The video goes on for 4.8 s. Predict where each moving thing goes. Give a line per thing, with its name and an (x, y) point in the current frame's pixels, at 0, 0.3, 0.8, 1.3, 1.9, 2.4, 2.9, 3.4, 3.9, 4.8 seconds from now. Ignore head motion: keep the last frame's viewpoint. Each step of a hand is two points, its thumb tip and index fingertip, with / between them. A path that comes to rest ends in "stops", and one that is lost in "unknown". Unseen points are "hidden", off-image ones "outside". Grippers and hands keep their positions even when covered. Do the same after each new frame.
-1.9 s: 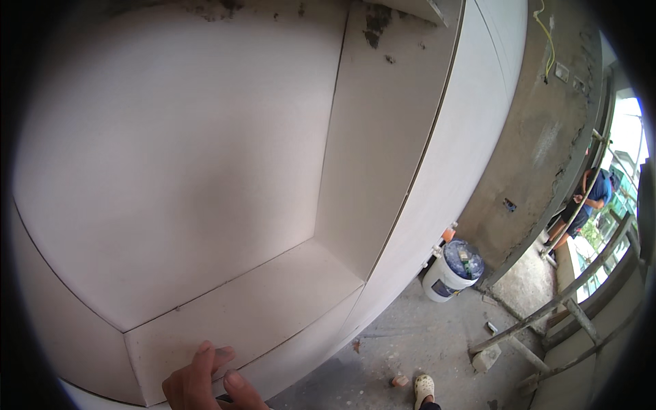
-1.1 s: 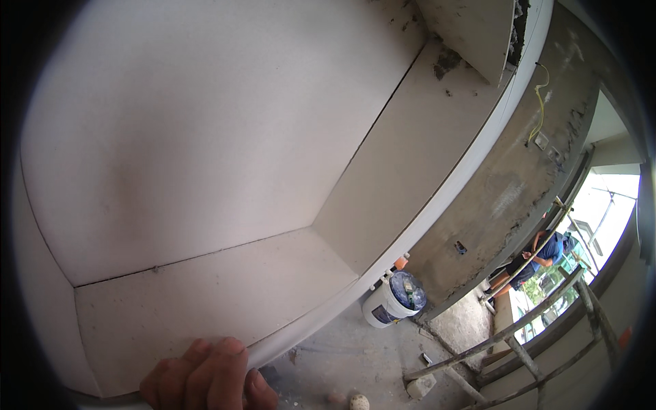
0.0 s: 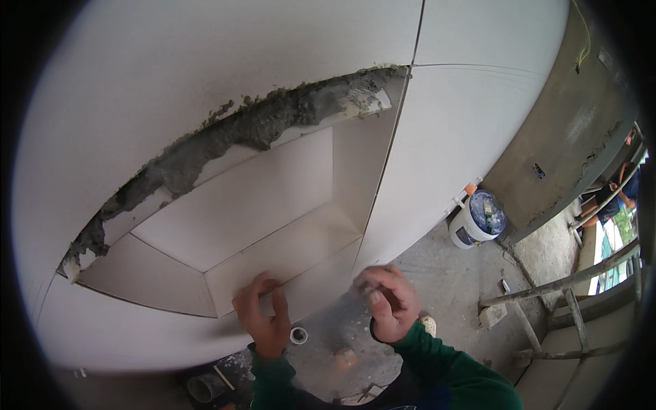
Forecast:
white tile coated with mortar: (217, 152) (217, 152) (217, 152) (217, 152) (208, 152) (208, 149) (213, 143) (214, 160) (218, 174) (209, 159)
left hand: (277, 291)/(266, 275) (220, 328)/(205, 301) (195, 308)/(194, 270) (180, 268)/(184, 232) (54, 272)/(105, 128) (60, 249)/(113, 126) (63, 229)/(117, 151) (73, 251)/(113, 180) (90, 238)/(131, 200) (84, 241)/(95, 191)
right hand: (372, 293)/(365, 276) (313, 165)/(302, 129) (315, 118)/(326, 73) (338, 162)/(337, 116) (342, 85)/(294, 88) (342, 84)/(299, 96) (345, 68)/(296, 78) (307, 109)/(307, 118) (332, 99)/(330, 85) (332, 83)/(313, 80)

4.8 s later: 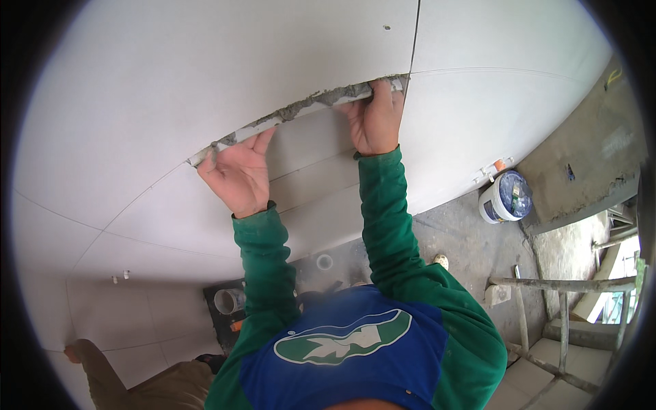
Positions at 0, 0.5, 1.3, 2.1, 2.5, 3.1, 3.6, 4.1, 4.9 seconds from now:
left hand: (206, 151)/(218, 123) (213, 153)/(220, 125) (216, 137)/(236, 122) (216, 134)/(247, 120) (229, 132)/(251, 136) (216, 144)/(236, 124) (210, 155)/(225, 124) (207, 155)/(210, 119) (207, 110)/(206, 100)
right hand: (369, 75)/(359, 70) (356, 84)/(361, 72) (372, 75)/(364, 76) (374, 72)/(363, 65) (385, 72)/(374, 64) (375, 80)/(372, 86) (374, 81)/(360, 79) (380, 71)/(366, 62) (373, 74)/(365, 75)

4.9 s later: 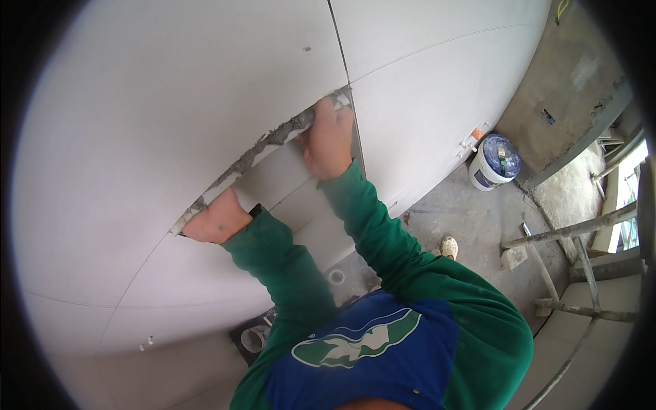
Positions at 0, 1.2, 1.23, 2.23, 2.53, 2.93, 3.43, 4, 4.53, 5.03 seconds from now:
white tile coated with mortar: (256, 154) (268, 176) (267, 173) (292, 217) (302, 225) (304, 232) (378, 242) (437, 214) (385, 236) (353, 249)
left hand: (174, 177)/(171, 165) (193, 195)/(194, 176) (188, 197)/(191, 175) (211, 267)/(216, 232) (221, 286)/(226, 254) (211, 290)/(220, 244) (282, 260)/(322, 240) (356, 242)/(389, 214) (288, 292)/(328, 252) (272, 309)/(298, 272)
right hand: (317, 93)/(310, 96) (331, 164)/(335, 151) (332, 163)/(336, 149) (385, 183)/(364, 168) (375, 202)/(368, 180) (384, 207)/(368, 192) (441, 232)/(443, 226) (502, 184)/(500, 182) (474, 206)/(467, 180) (437, 204)/(428, 167)

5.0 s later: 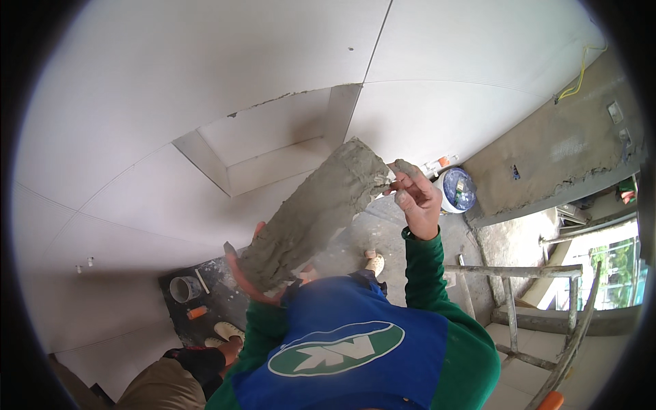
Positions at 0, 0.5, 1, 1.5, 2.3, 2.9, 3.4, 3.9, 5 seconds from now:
white tile coated with mortar: (314, 212) (314, 217) (314, 220) (312, 222) (297, 211) (343, 203) (464, 230) (462, 253) (443, 255)
left hand: (228, 247)/(262, 219) (223, 248)/(260, 221) (221, 250)/(257, 224) (223, 258)/(259, 232) (210, 238)/(249, 215) (232, 219)/(298, 195) (386, 102)/(342, 77) (383, 105)/(331, 76) (359, 168)/(367, 146)
right hand: (395, 194)/(398, 164) (382, 186)/(388, 167) (388, 184)/(378, 171) (394, 164)/(377, 166) (348, 226)/(324, 185) (432, 183)/(389, 149) (517, 231)/(488, 194) (504, 234)/(482, 208) (484, 231)/(465, 215)

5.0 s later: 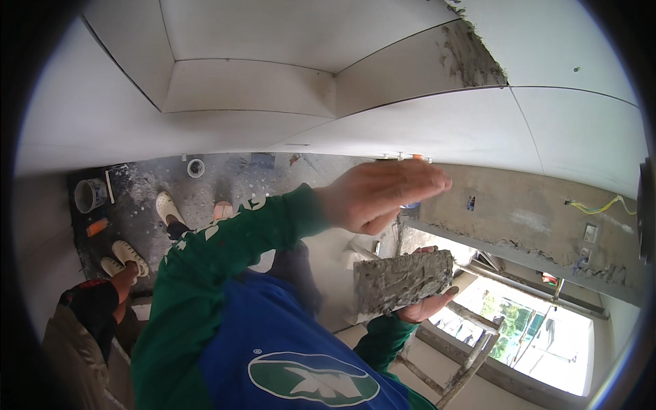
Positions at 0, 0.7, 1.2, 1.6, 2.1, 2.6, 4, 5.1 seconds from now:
white tile coated with mortar: (403, 282) (376, 265) (360, 236) (350, 251) (289, 221) (268, 223) (273, 189) (341, 49)
left hand: (397, 170)/(445, 160) (278, 199)/(289, 179) (209, 214)/(268, 193) (169, 208)/(224, 207) (164, 209)/(214, 223) (139, 196)/(192, 206) (95, 180)/(141, 154) (92, 118)/(143, 35)
right hand: (455, 279)/(446, 255) (452, 275)/(439, 233) (437, 274)/(414, 206) (456, 324)/(445, 231) (515, 250)/(490, 185) (488, 219)/(468, 175) (328, 248)/(308, 232) (416, 121)/(387, 102)

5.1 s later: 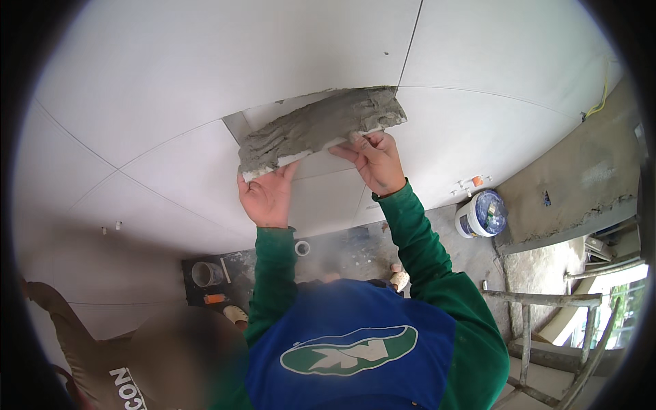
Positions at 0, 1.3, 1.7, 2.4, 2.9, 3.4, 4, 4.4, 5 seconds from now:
white tile coated with mortar: (320, 126) (308, 119) (318, 158) (318, 162) (317, 152) (317, 154) (318, 151) (315, 142) (313, 122)
left hand: (241, 169)/(256, 141) (231, 154)/(258, 122) (245, 188)/(272, 162) (247, 191)/(274, 166) (247, 185)/(277, 155) (242, 187)/(272, 156) (239, 184)/(268, 153) (228, 178)/(260, 141) (220, 169)/(256, 127)
right hand: (357, 134)/(344, 135) (358, 129)/(348, 133) (358, 172)/(355, 176) (347, 175)/(346, 180) (346, 166)/(342, 171) (346, 166)/(339, 169) (344, 168)/(342, 170) (346, 160)/(345, 161) (349, 139)/(345, 142)

